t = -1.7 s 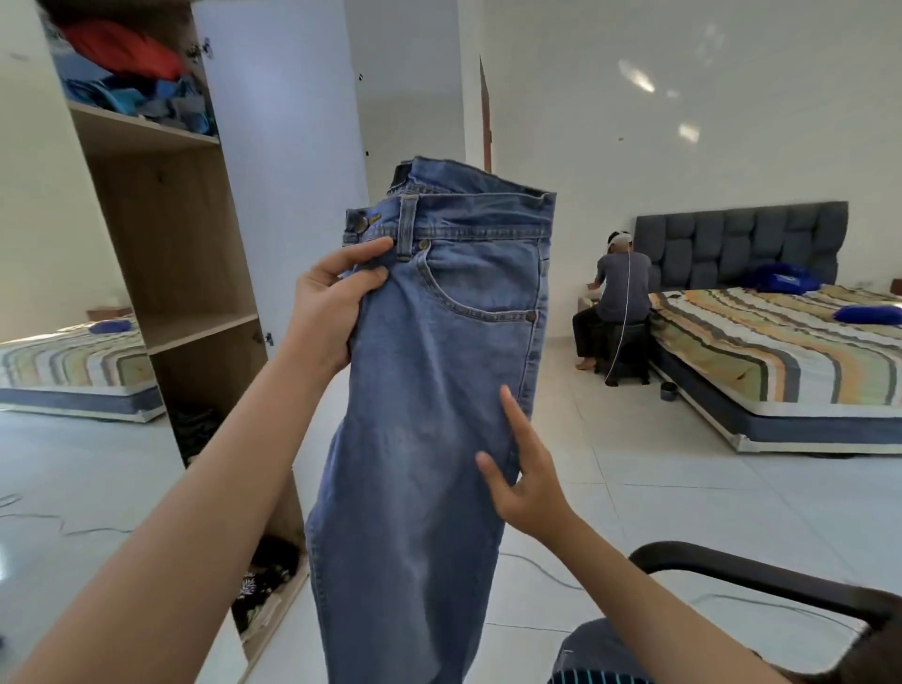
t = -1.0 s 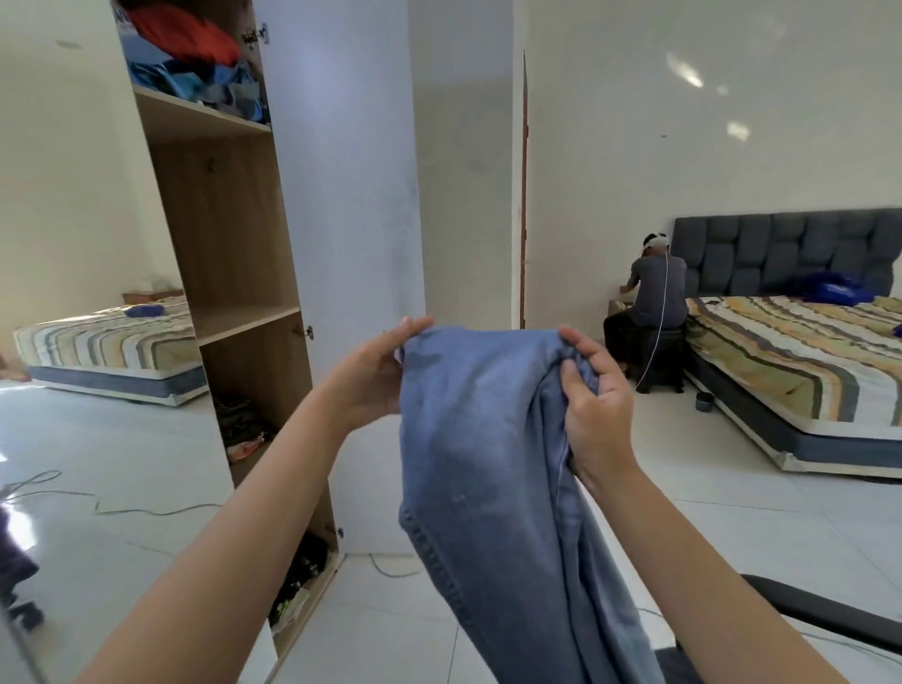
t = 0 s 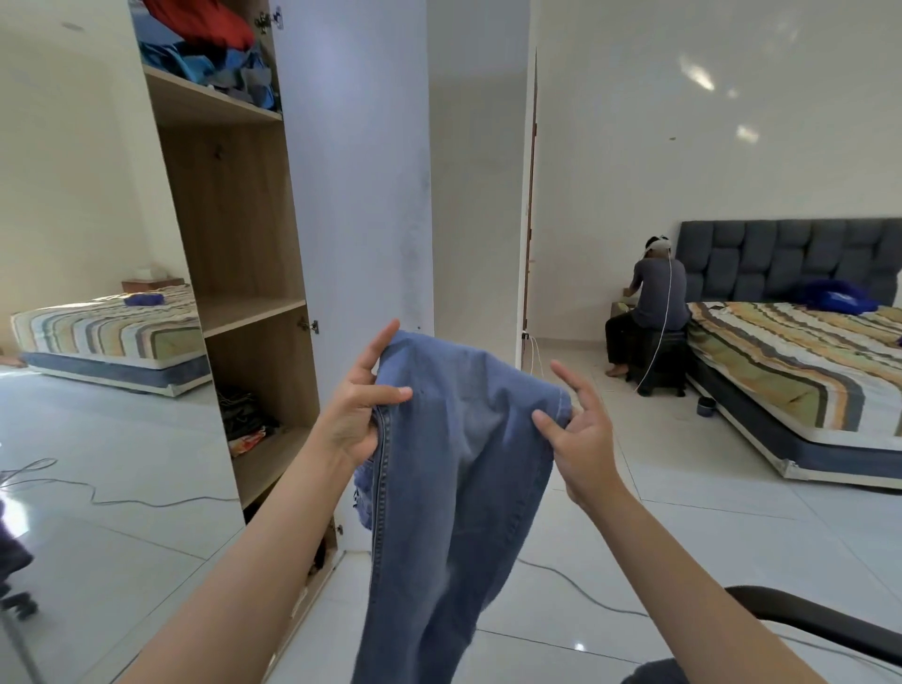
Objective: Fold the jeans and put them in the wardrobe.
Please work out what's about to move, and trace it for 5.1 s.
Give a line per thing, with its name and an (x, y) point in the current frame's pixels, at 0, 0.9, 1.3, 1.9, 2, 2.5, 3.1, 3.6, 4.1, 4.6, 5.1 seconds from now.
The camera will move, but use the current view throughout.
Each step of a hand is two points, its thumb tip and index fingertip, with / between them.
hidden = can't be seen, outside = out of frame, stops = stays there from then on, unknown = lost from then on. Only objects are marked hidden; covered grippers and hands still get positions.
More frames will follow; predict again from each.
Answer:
blue jeans: (454, 487) (474, 496) (454, 504) (486, 504) (486, 503) (452, 501) (451, 515) (457, 507) (471, 499) (452, 503) (465, 490)
left hand: (414, 397)/(407, 325) (407, 401)/(381, 326) (394, 398)/(387, 345) (418, 437)/(427, 383) (412, 424)/(415, 381) (399, 387)/(394, 345) (391, 384)/(389, 365) (403, 384)/(409, 351) (387, 373)/(383, 351) (365, 349)/(361, 335) (367, 382)/(373, 353)
right hand: (531, 416)/(544, 368) (520, 400)/(537, 335) (538, 398)/(553, 374) (515, 380)/(525, 348) (512, 381)/(522, 344) (528, 371)/(533, 353) (520, 375)/(523, 346) (539, 391)/(545, 350) (544, 356)/(543, 337) (536, 356)/(542, 334) (520, 361)/(524, 316)

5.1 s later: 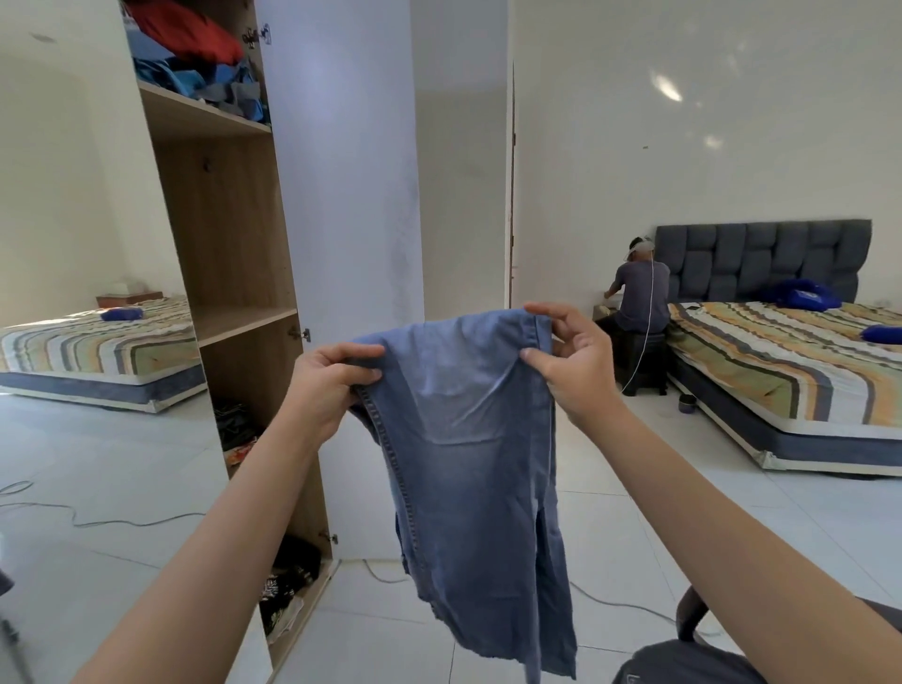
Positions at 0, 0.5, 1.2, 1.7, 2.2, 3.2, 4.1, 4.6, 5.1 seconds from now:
blue jeans: (476, 472) (501, 488) (414, 475) (412, 477) (473, 470) (459, 489) (484, 470) (471, 458) (461, 451)
left hand: (378, 377)/(385, 348) (404, 405)/(401, 369) (388, 348)/(377, 306) (363, 356)/(356, 300) (394, 381)/(396, 314) (416, 338)/(405, 306) (369, 446)/(386, 413) (402, 387)/(407, 376) (443, 351)/(432, 294)
right hand: (521, 352)/(525, 310) (511, 339)/(511, 304) (501, 369)/(507, 340) (478, 356)/(479, 320) (490, 327)/(498, 297) (534, 326)/(547, 313) (486, 303)/(484, 300) (504, 297)/(520, 295) (548, 339)/(607, 293)

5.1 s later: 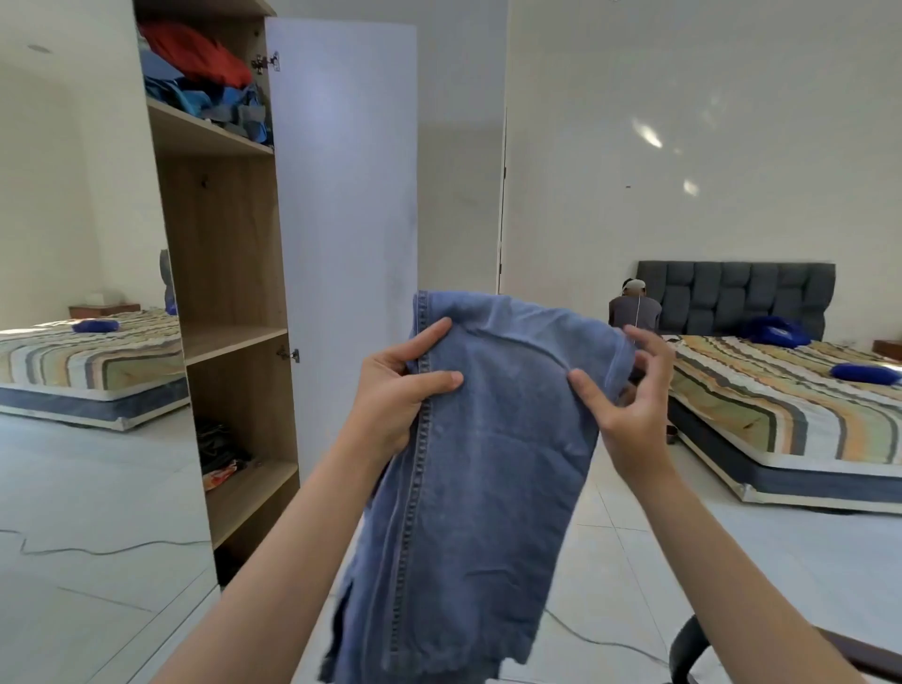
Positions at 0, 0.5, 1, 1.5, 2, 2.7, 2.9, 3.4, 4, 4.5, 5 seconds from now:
blue jeans: (476, 487) (425, 468) (461, 512) (536, 544) (523, 546) (517, 592) (528, 589) (516, 607) (474, 589) (476, 567) (424, 526)
left hand: (461, 383)/(451, 324) (398, 344)/(389, 292) (359, 348)/(356, 318) (394, 454)/(428, 431) (417, 477)/(398, 383) (394, 469)/(426, 428) (433, 525)/(405, 418) (442, 511)/(451, 466) (395, 486)/(383, 431) (383, 481)/(386, 441) (367, 487)/(361, 446)
right hand: (566, 374)/(623, 330) (465, 504)/(526, 438) (503, 444)/(488, 422) (556, 423)/(545, 399) (568, 444)/(559, 421) (570, 450)/(568, 432) (574, 443)/(572, 424) (567, 461)/(567, 436) (522, 482)/(531, 449) (527, 464)/(531, 436) (477, 485)/(494, 437)

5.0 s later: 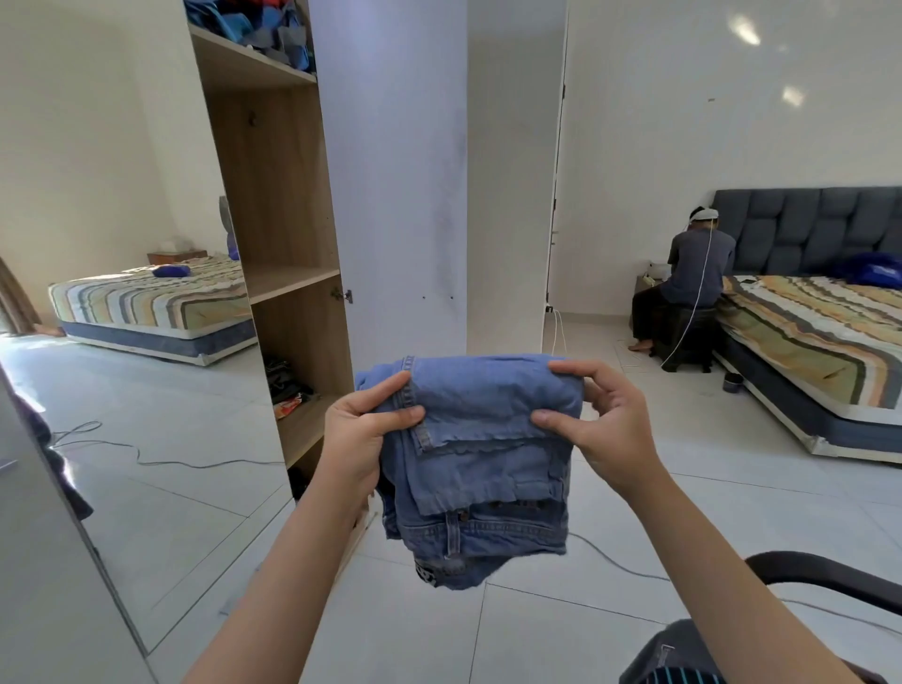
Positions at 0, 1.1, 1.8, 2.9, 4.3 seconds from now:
blue jeans: (476, 454) (420, 412) (442, 386) (434, 421) (418, 421)
left hand: (421, 415)/(415, 377) (395, 387)/(397, 337) (435, 373)/(439, 346) (408, 406)/(396, 406) (419, 432)/(402, 414)
right hand: (530, 419)/(549, 371) (441, 369)/(451, 337) (480, 347)/(479, 333) (450, 415)/(443, 397) (436, 414)/(448, 415)

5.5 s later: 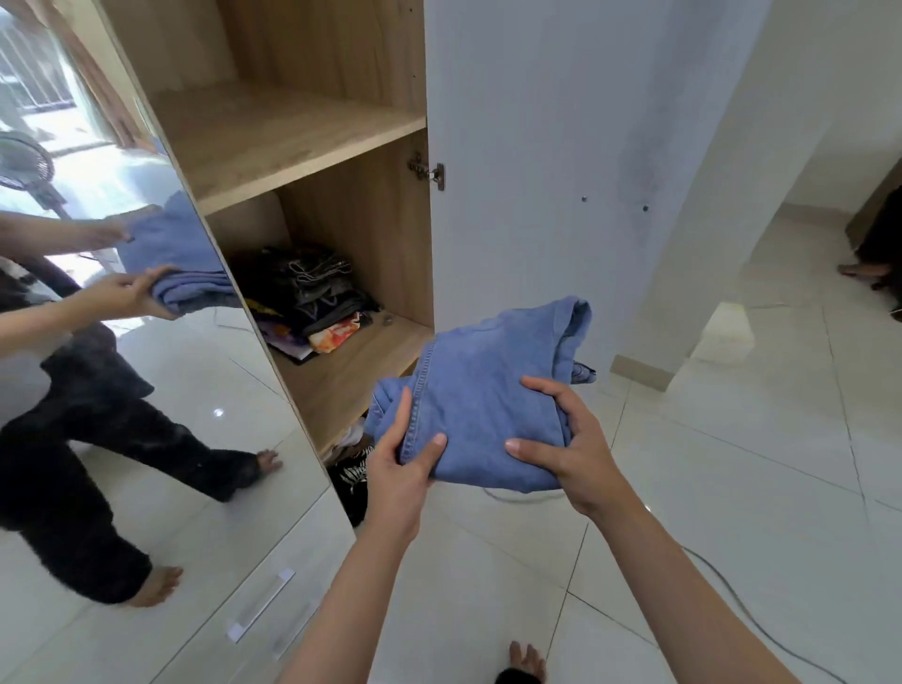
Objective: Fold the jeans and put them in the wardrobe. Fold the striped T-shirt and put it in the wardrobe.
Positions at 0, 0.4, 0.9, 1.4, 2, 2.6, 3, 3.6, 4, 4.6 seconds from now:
blue jeans: (486, 399) (515, 131) outside outside (216, 65) (191, 66) (185, 60) (197, 62) (197, 62) hidden
left hand: (447, 435)/(413, 389) (469, 199)/(421, 144) outside outside (188, 72)/(140, 49) (196, 90)/(149, 70) (203, 106)/(161, 81) (305, 120)/(269, 91) (500, 245)/(481, 220) (852, 641)/(829, 624)
right hand: (509, 450)/(520, 387) (534, 207)/(544, 140) outside outside (227, 59)/(221, 34) (219, 76)/(206, 64) (220, 88)/(222, 62) (349, 120)/(355, 91) (553, 223)/(555, 200) outside

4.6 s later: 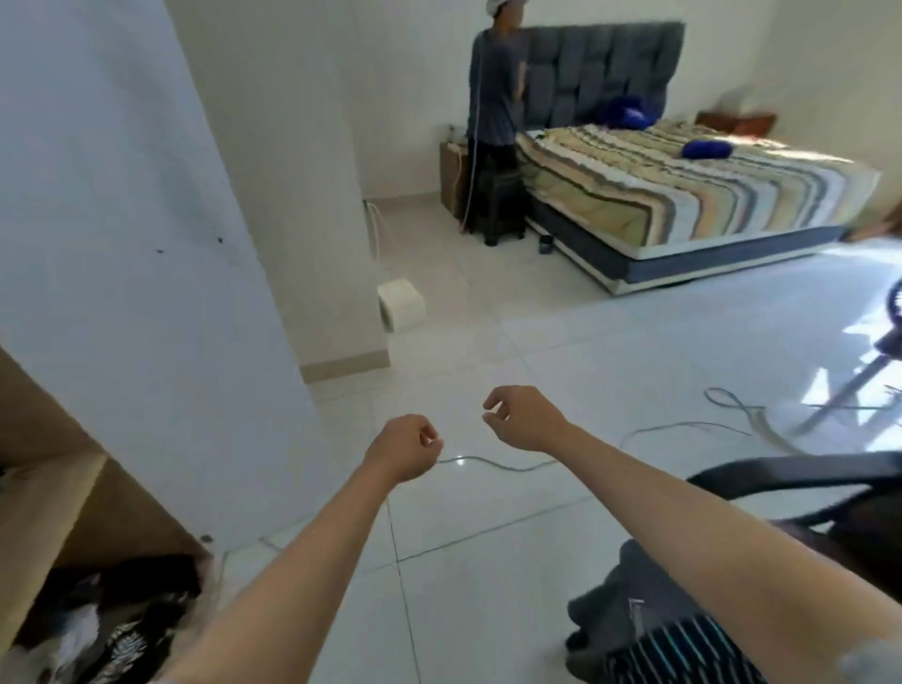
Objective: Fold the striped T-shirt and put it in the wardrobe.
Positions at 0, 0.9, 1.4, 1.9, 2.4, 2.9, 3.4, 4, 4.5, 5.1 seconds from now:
black and teal striped T-shirt: (679, 656) (679, 656) outside outside outside outside outside outside outside outside
left hand: (441, 439)/(436, 440) outside outside outside outside outside outside outside outside outside
right hand: (486, 415)/(487, 413) outside outside outside outside outside outside outside outside outside

